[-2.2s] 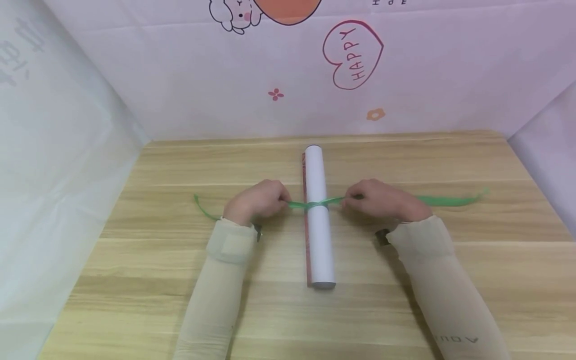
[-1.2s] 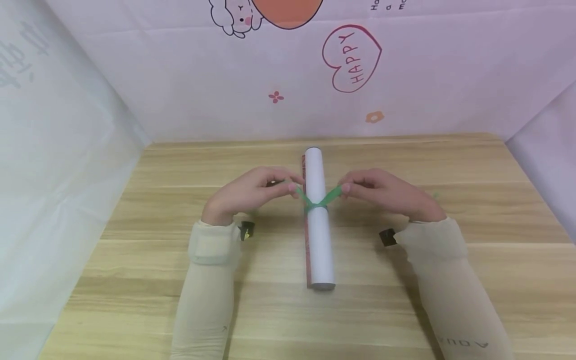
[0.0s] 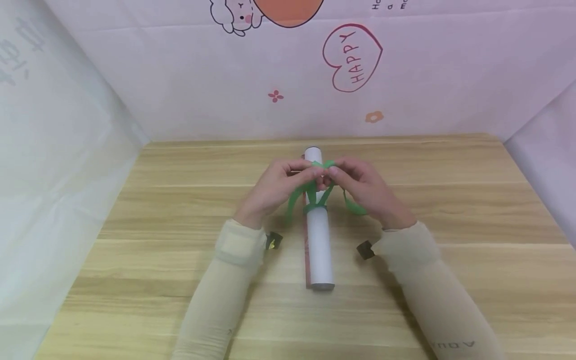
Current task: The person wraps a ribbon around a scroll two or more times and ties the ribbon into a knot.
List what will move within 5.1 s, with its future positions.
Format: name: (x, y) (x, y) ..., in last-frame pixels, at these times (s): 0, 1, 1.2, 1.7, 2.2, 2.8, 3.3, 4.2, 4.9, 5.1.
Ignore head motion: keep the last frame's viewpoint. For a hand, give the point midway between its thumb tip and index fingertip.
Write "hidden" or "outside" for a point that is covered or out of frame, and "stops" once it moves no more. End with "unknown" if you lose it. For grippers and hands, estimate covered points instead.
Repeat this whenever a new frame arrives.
left hand: (329, 176) (321, 161) (323, 163) (322, 160) (323, 162) (315, 164) (323, 170) (328, 173) stops
right hand: (332, 173) (332, 164) (334, 162) (329, 166) (331, 160) (335, 166) (327, 178) (328, 172) (332, 168) (331, 166)

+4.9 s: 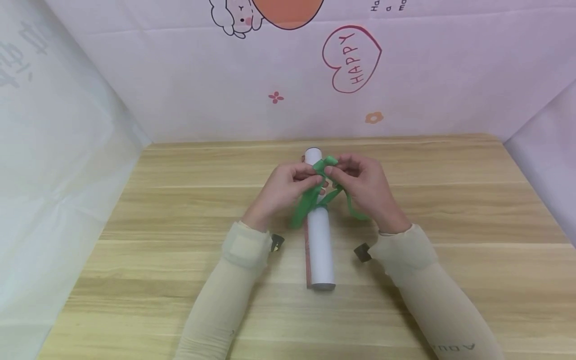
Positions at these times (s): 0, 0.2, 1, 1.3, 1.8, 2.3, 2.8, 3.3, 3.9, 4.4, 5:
right hand: (332, 168) (331, 167) (330, 174) (330, 171) (329, 174) (332, 173) (334, 171) (334, 173) (335, 176) stops

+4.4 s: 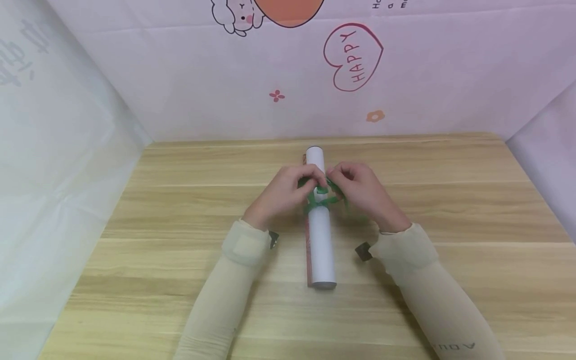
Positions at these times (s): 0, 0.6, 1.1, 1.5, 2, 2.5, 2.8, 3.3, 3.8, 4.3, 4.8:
left hand: (327, 183) (332, 186) (325, 180) (318, 189) (305, 209) (293, 211) (287, 210) (281, 210) (278, 210) stops
right hand: (335, 179) (335, 178) (333, 177) (335, 179) (344, 188) (355, 192) (358, 193) (368, 197) (370, 199) (374, 200) (374, 200)

